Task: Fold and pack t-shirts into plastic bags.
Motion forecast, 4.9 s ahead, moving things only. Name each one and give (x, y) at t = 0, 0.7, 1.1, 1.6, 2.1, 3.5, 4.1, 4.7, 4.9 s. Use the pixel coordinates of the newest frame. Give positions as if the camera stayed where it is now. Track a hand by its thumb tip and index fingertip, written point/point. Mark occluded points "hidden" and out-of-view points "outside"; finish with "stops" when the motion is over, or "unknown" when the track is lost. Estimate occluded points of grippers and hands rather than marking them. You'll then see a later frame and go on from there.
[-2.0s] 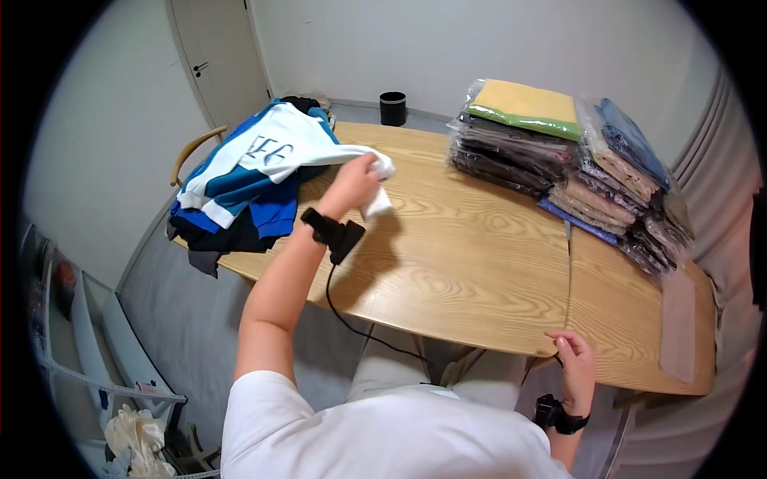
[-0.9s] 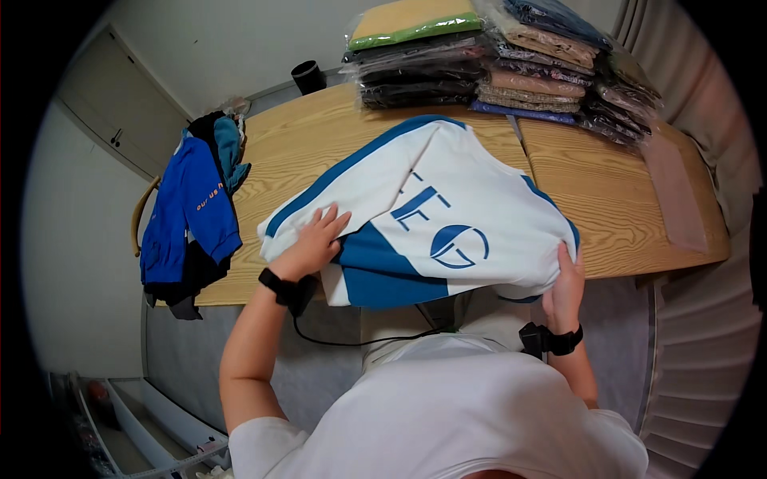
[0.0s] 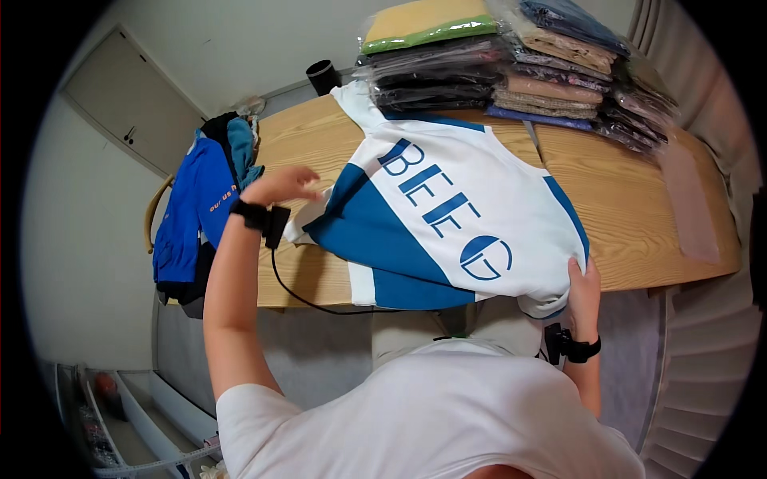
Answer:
white and teal lettered sweatshirt: (434, 213) (428, 214) (424, 215) (422, 225) (413, 219) (402, 197) (406, 191) (407, 187) (413, 191)
left hand: (319, 198)/(316, 180) (293, 180)/(287, 180) (350, 275)/(333, 285) (317, 320)/(315, 324) (326, 322)/(327, 320) (286, 262)/(267, 257) (298, 258)/(272, 252) (320, 298)/(324, 260) (307, 291)/(320, 259)
right hand: (572, 257)/(569, 250) (560, 267)/(558, 260) (570, 251)/(554, 246) (548, 264)/(543, 255) (538, 275)/(533, 266) (537, 240)/(542, 246) (518, 153)/(490, 145) (528, 198)/(533, 199) (532, 202)/(539, 202)

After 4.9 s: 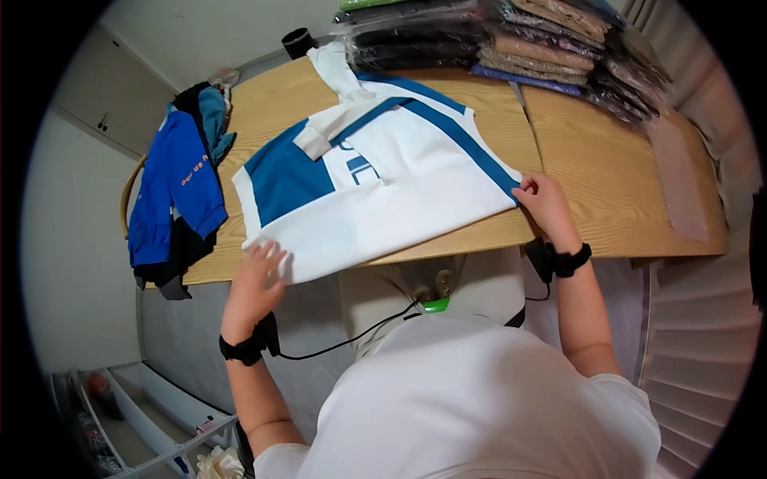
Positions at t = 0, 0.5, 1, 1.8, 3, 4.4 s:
white and teal lettered sweatshirt: (378, 180) (381, 173) (391, 175) (398, 179) (374, 179) (382, 172)
left hand: (272, 284)/(283, 252) (342, 136)/(343, 122) (330, 128)/(330, 124) (283, 260)/(284, 227) (262, 277)/(262, 252) (264, 169)/(260, 152)
right hand: (516, 192)/(524, 193) (517, 199)/(522, 195) (528, 173)/(522, 184) (527, 197)/(538, 197) (530, 188)/(537, 189) (402, 86)/(411, 74)

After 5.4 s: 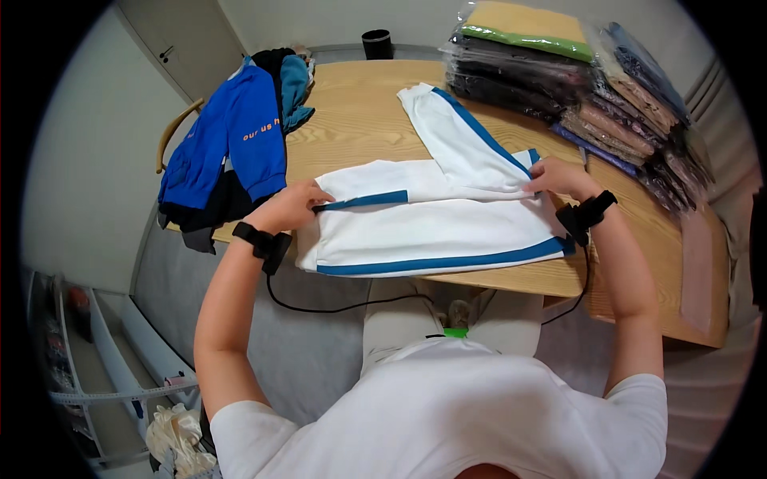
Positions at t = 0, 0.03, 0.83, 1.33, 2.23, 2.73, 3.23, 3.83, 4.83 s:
white and teal lettered sweatshirt: (434, 213) (433, 213) (456, 212) (451, 218) (467, 211) (466, 214) (464, 213) (437, 220) (432, 216)
left hand: (313, 208)/(328, 200) (312, 206)/(328, 197) (438, 157)/(466, 146) (477, 158)/(502, 152) (440, 293)/(462, 272) (456, 326)/(492, 303) (427, 299)/(457, 274) (313, 194)/(313, 187) (312, 202)/(298, 203)
right hand: (526, 187)/(534, 186) (524, 181)/(531, 178) (517, 272)/(506, 242) (557, 190)/(549, 176) (538, 173)/(529, 151) (540, 164)/(537, 158) (545, 170)/(537, 164) (539, 161)/(540, 167) (542, 167)/(543, 162)

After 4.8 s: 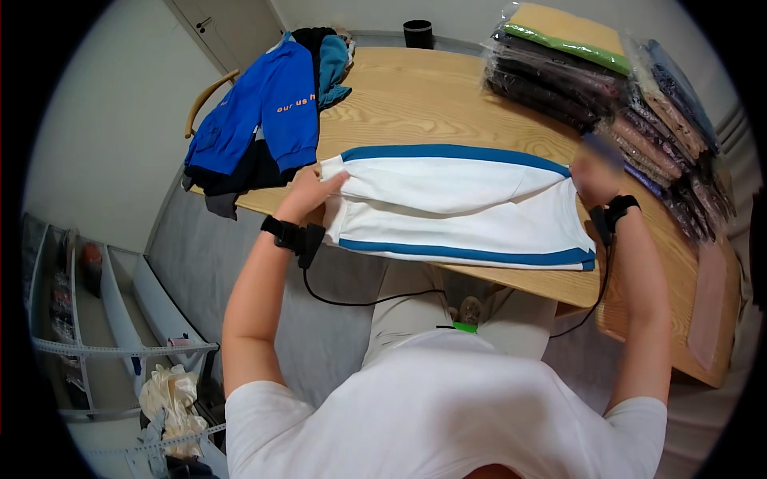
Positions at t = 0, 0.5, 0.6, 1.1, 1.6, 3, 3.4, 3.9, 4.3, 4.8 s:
white and teal lettered sweatshirt: (455, 206) (467, 207) (472, 213) (470, 214) (464, 214) (512, 220) (509, 219) (510, 221) (511, 220) (542, 215)
left hand: (338, 177)/(323, 177) (355, 185)/(343, 175) (361, 188)/(349, 180) (360, 190)/(352, 195) (347, 198)/(345, 213) (496, 215)/(484, 196) (411, 199)/(405, 182) (433, 208)/(422, 202) (467, 201)/(469, 187) (541, 241)/(551, 210)
right hand: (569, 172)/(570, 167) (513, 254)/(518, 226) (519, 261)/(524, 234) (452, 232)/(458, 196) (423, 237)/(431, 199) (510, 196)/(489, 205) (492, 204)/(501, 195) (504, 214)/(518, 195) (497, 237)/(498, 208) (544, 226)/(525, 213)

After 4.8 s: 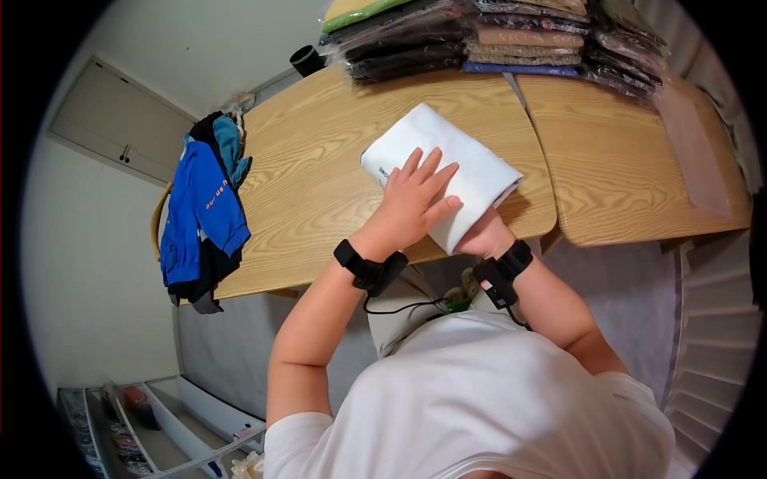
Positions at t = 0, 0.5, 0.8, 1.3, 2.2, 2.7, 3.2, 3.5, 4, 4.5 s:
white and teal lettered sweatshirt: (443, 174) (436, 174) (437, 173) (444, 188) (458, 181) (457, 184) (456, 187) (464, 182) stops
left hand: (452, 198)/(450, 164) (454, 193)/(444, 161) (442, 178)/(437, 155) (394, 163)/(373, 158) (372, 238)/(391, 207) (400, 227)/(421, 193) (417, 250)/(431, 224) (429, 249)/(439, 223) (419, 249)/(427, 223) (420, 252)/(423, 228)
right hand: (462, 179)/(434, 179) (483, 192)/(461, 185) (476, 187)/(454, 190) (509, 174)/(519, 180) (557, 225)/(539, 218) (506, 214)/(494, 191) (482, 234)/(457, 198) (474, 234)/(451, 196) (667, 163)/(667, 154) (695, 177)/(694, 178)

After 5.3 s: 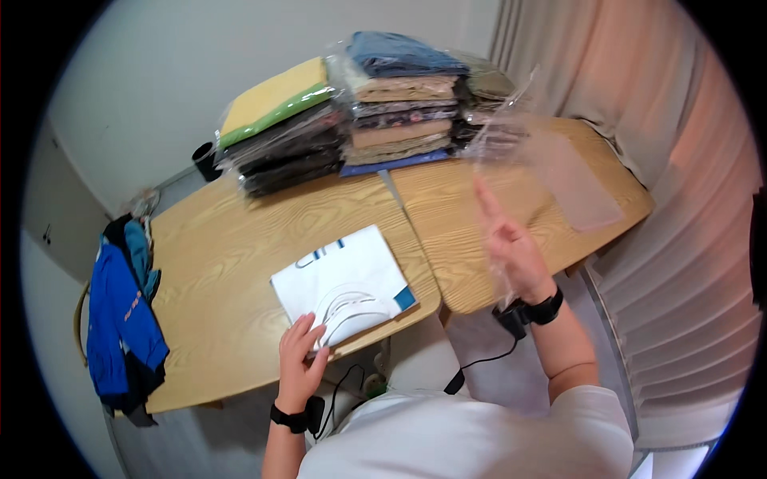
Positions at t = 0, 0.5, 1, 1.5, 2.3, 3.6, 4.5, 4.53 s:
white and teal lettered sweatshirt: (343, 285) (343, 285) (343, 285) (358, 280) (383, 268) (396, 279) (332, 307) (334, 304)
clear plastic bag: (509, 186) (363, 308) (270, 298) (233, 320) (230, 322) (229, 314) (218, 321) (218, 320)
left hand: (326, 351)/(322, 328) (279, 362)/(287, 343) (211, 342)/(203, 313) (191, 340)/(179, 320) (320, 374)/(306, 332) (277, 373)/(259, 349) (276, 366)/(271, 332) (278, 367)/(273, 331)
right hand: (488, 242)/(494, 247) (322, 386)/(324, 382) (383, 282)/(383, 275) (404, 272)/(407, 269) (404, 264)/(405, 251) (435, 284)/(408, 274) (346, 299)/(332, 299) (346, 296)/(332, 295)

